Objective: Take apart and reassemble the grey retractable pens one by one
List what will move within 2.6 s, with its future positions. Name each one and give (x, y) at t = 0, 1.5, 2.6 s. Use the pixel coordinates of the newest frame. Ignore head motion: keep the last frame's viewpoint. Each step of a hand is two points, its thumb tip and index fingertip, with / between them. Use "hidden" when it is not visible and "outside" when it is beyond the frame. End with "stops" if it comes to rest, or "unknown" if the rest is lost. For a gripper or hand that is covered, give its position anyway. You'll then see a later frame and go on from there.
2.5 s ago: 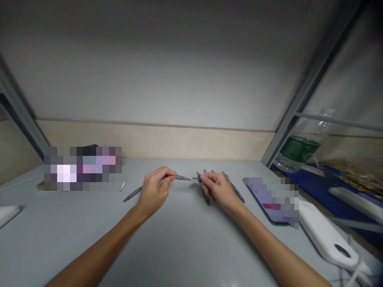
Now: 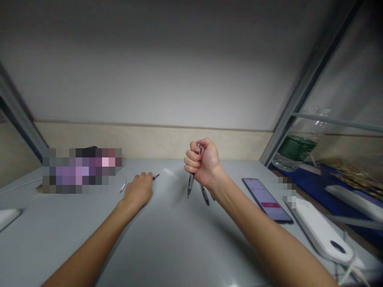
grey retractable pen: (193, 171) (189, 177) (200, 195)
grey retractable pen: (154, 178) (156, 176) (184, 179)
left hand: (145, 185)/(151, 181) (153, 179)/(151, 180) (177, 181)/(179, 181)
right hand: (197, 141)/(202, 151) (192, 179)/(188, 176) (194, 174)/(194, 189)

